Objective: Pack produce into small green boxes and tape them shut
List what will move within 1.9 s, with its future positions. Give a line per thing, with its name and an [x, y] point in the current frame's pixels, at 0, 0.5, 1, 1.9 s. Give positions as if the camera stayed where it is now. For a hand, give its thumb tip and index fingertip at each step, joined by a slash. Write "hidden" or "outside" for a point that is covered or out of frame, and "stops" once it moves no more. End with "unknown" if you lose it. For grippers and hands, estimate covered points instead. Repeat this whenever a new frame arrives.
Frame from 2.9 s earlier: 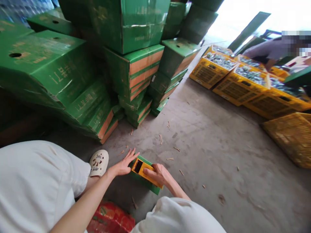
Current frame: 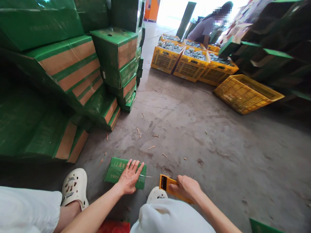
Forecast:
small green box: [125, 173] [124, 172] [122, 164] [121, 165]
yellow tape dispenser: hidden hidden [154, 164] [134, 172]
left hand: [135, 186]/[142, 163] [132, 186]/[138, 162] [130, 170]/[127, 154] [124, 162]/[122, 163]

